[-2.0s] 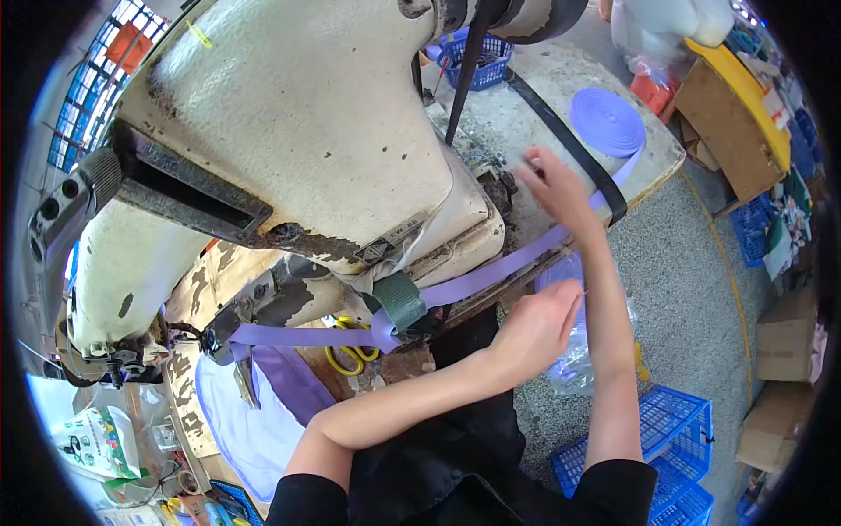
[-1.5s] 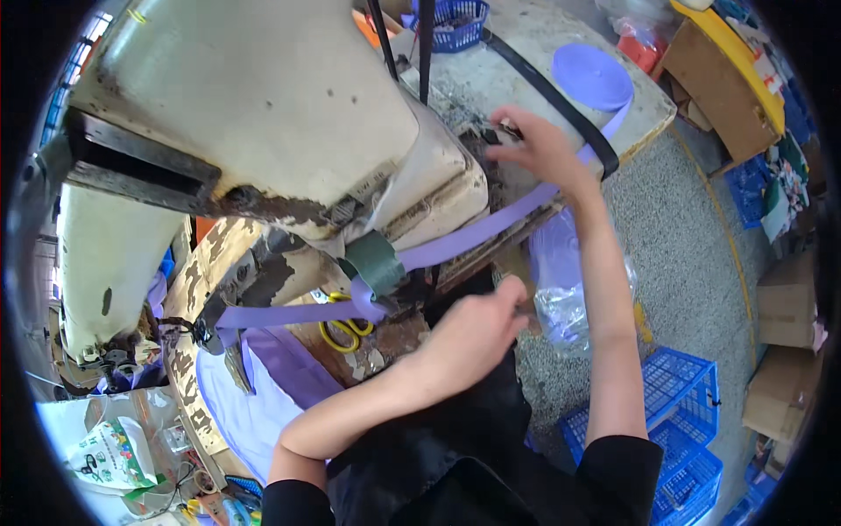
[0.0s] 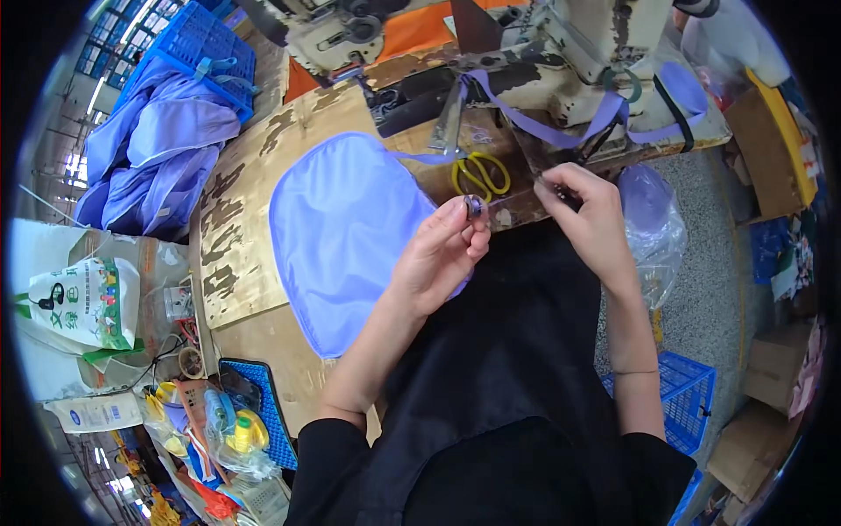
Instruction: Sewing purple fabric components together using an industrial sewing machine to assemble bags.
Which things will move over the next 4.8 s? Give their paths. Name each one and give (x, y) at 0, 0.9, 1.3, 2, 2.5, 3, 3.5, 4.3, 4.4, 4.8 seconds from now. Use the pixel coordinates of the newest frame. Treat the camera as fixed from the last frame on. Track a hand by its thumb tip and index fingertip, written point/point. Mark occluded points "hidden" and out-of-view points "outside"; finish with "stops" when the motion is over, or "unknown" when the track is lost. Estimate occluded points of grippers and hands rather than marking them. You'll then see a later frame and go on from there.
metal bobbin with purple thread: (473, 205) (411, 177) (429, 182) (431, 200) (423, 203) (434, 205) (430, 208) (427, 202) (429, 204) (434, 205)
black thread snips: (568, 196) (540, 188) (472, 195) (503, 190) (500, 223) (476, 207) (485, 211) (502, 208) (493, 218) (485, 212)
left hand: (460, 210)/(480, 207) (399, 182)/(406, 165) (419, 190)/(422, 172) (420, 205)/(428, 184) (410, 204)/(420, 186) (428, 214)/(423, 188) (434, 221)/(421, 200) (418, 207)/(417, 192) (423, 208)/(420, 193) (425, 210)/(426, 195)
right hand: (540, 198)/(536, 186) (512, 197)/(515, 180) (459, 201)/(451, 189) (481, 210)/(479, 210) (484, 232)/(480, 232) (464, 216)/(458, 200) (465, 218)/(461, 208) (480, 213)/(478, 198) (475, 221)/(474, 208) (466, 217)/(466, 208)

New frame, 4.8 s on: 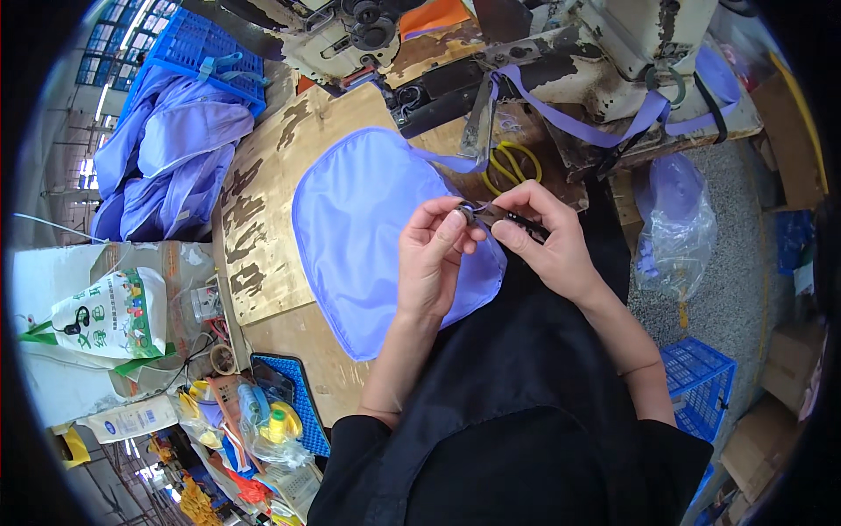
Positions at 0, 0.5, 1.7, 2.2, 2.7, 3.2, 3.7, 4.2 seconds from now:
metal bobbin with purple thread: (465, 213) (459, 213) (412, 96) (421, 96) hidden hidden hidden hidden
black thread snips: (519, 224) (580, 172) (467, 75) (478, 229) (709, 104) hidden hidden hidden
left hand: (456, 219)/(457, 202) (448, 216)/(455, 201) (403, 118)/(410, 93) (400, 134)/(410, 98) (375, 132)/(386, 120) (376, 150)/(387, 143) (396, 160)/(404, 152) (392, 114)/(396, 111)
right hand: (500, 229)/(499, 218) (546, 178)/(536, 182) (480, 83)/(468, 58) (496, 207)/(484, 193) (729, 86)/(713, 85) (698, 85)/(688, 91) unknown

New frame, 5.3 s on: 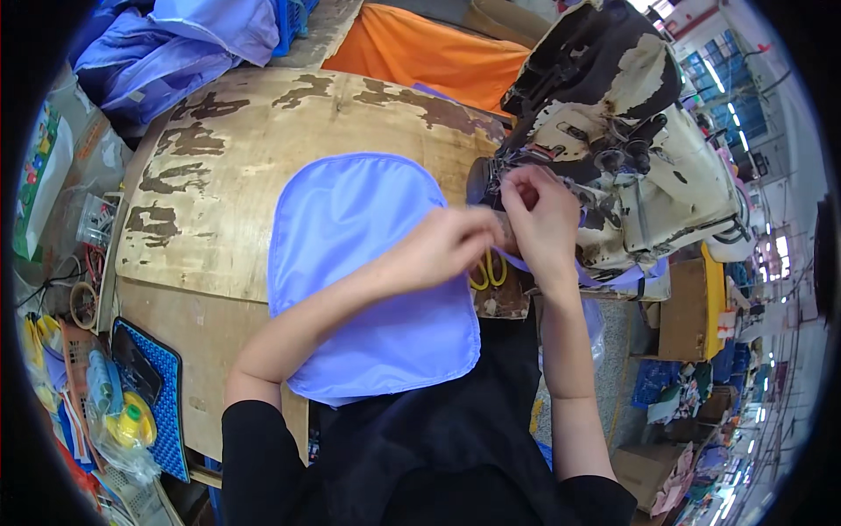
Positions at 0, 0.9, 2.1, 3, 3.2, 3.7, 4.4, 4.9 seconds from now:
purple fabric bag: (368, 263) (371, 274) (339, 280) (343, 172) (323, 146) (342, 135) (337, 90) (318, 217)
purple binding tape: (605, 280) (605, 280) (478, 217) (579, 201) (571, 192) (576, 203) (563, 183) (601, 229)
metal tape folder attachment: hidden (543, 251) (521, 204) (531, 185) stops
left hand: (489, 233)/(496, 237) (291, 304)/(275, 294) (230, 268)/(240, 270) (238, 80)/(246, 60) (215, 64)/(225, 42) (249, 37)/(260, 14) (229, 62)/(240, 52) (240, 162)/(237, 142)
right hand: (507, 195)/(510, 192) (558, 255)/(552, 225) (528, 223)/(529, 200) (585, 212)/(585, 207) (577, 207)/(576, 205) (590, 219)/(591, 223) (568, 192)/(575, 203) (632, 273)/(634, 280)

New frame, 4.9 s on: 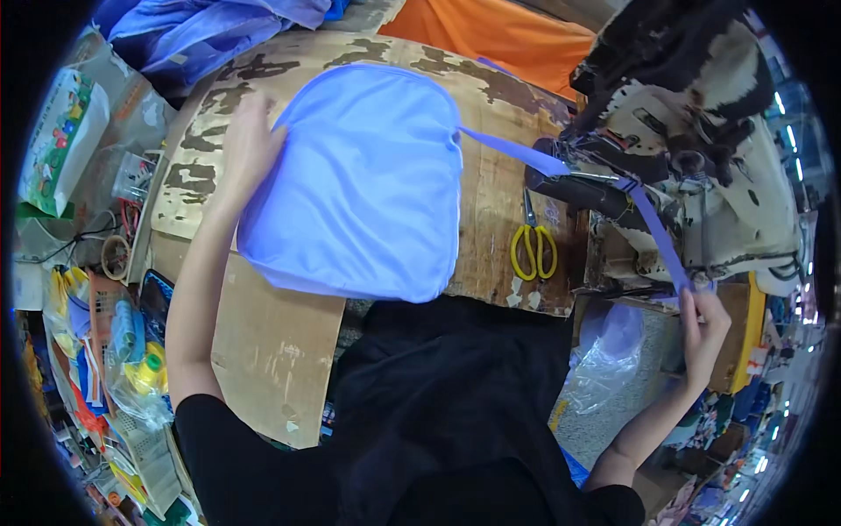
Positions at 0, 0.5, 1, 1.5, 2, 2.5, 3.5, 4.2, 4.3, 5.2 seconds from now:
purple fabric bag: (361, 184) (392, 213) (392, 213) (359, 180) (415, 125) (406, 136) (410, 137) (469, 162) (453, 177) (440, 209)
purple binding tape: (660, 237) (636, 200) (641, 201) (634, 192) (629, 185) (656, 231) (659, 244) (672, 263) (673, 262) (669, 252)
left hand: (284, 122)/(282, 103) (497, 152)/(509, 150) (516, 130)/(527, 109) (293, 90)/(307, 98) outside outside (339, 3)/(350, 22) (327, 94)/(322, 45) (413, 107)/(439, 54) (549, 115)/(545, 122)
right hand: (685, 292)/(686, 300) (636, 212)/(644, 196) (649, 223)/(652, 223) (641, 197)/(642, 201) (639, 185)/(639, 202) (668, 255)/(669, 268) (678, 285)/(676, 296) (691, 335)/(689, 346) (693, 336)/(691, 346) (703, 359)/(700, 363)

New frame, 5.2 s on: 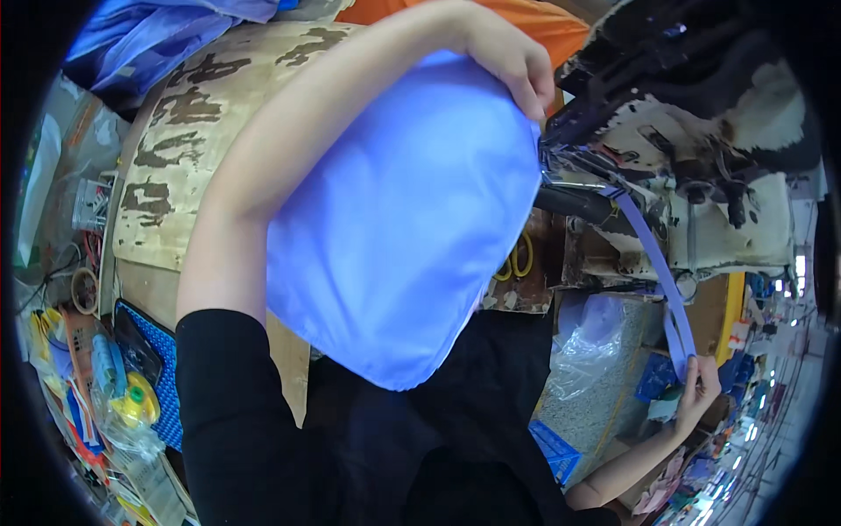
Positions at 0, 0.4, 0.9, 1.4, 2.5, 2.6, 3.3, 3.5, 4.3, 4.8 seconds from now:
purple fabric bag: (405, 217) (361, 194) (321, 190) (336, 232) (335, 106) (332, 94) (257, 147) (305, 235) (361, 172) (379, 168)
purple binding tape: (657, 263) (644, 239) stops
left hand: (526, 108)/(520, 115) (292, 115)/(278, 84) (201, 206)/(213, 205) (139, 298)/(154, 270) (182, 71)/(207, 68) (187, 52)/(210, 53) (318, 407)/(295, 389) (426, 425)/(437, 413) (450, 290)/(448, 286) (442, 312)/(443, 332)
right hand: (687, 357)/(683, 360) (684, 357)/(688, 348) (502, 215)/(492, 207) (522, 198)/(509, 213) (523, 198)/(513, 228) (524, 190)/(510, 222) (532, 185)/(508, 211) (536, 207)/(523, 232) (747, 312)/(741, 293) (751, 265)/(751, 252)

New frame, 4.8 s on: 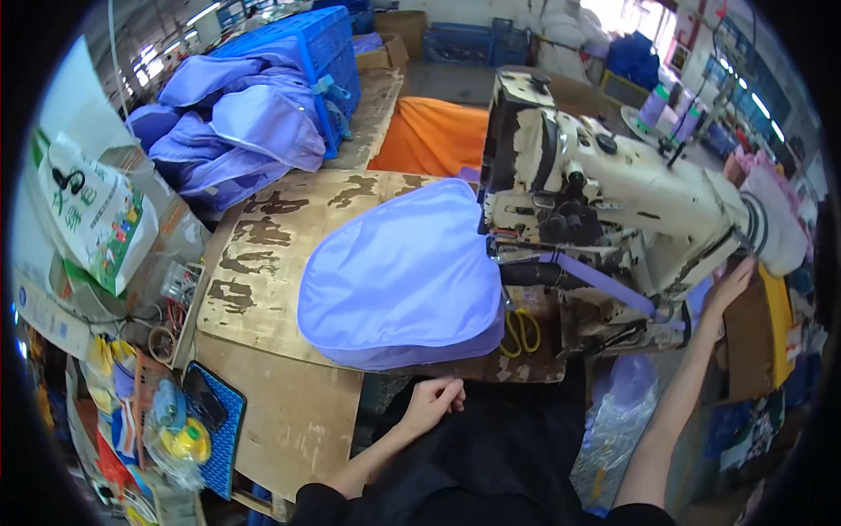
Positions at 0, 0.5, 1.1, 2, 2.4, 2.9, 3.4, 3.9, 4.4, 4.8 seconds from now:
purple fabric bag: (405, 279) (401, 276) (368, 271) (337, 290) (366, 321) (377, 323) (361, 326) (337, 304) (376, 271) (383, 270)
yellow-handled scissors: (518, 327) (518, 327) (512, 359) (490, 353) (504, 313) stops
left hand: (459, 380)/(463, 398) (442, 299)/(470, 286) (396, 328)/(423, 317) (371, 350)/(399, 337) (391, 344)/(416, 331) (398, 335)/(420, 323) (392, 344)/(420, 326) (356, 313)/(381, 293) (403, 284)/(436, 270) (414, 279)/(442, 268)
right hand: (750, 261)/(749, 250) (573, 332)/(574, 323) (504, 381)/(514, 363) (477, 371)/(489, 354) (491, 338)/(488, 319) (461, 328)/(457, 318) (463, 345)/(460, 336) (495, 282)/(493, 273) (504, 284)/(503, 281) (493, 283)/(492, 292)

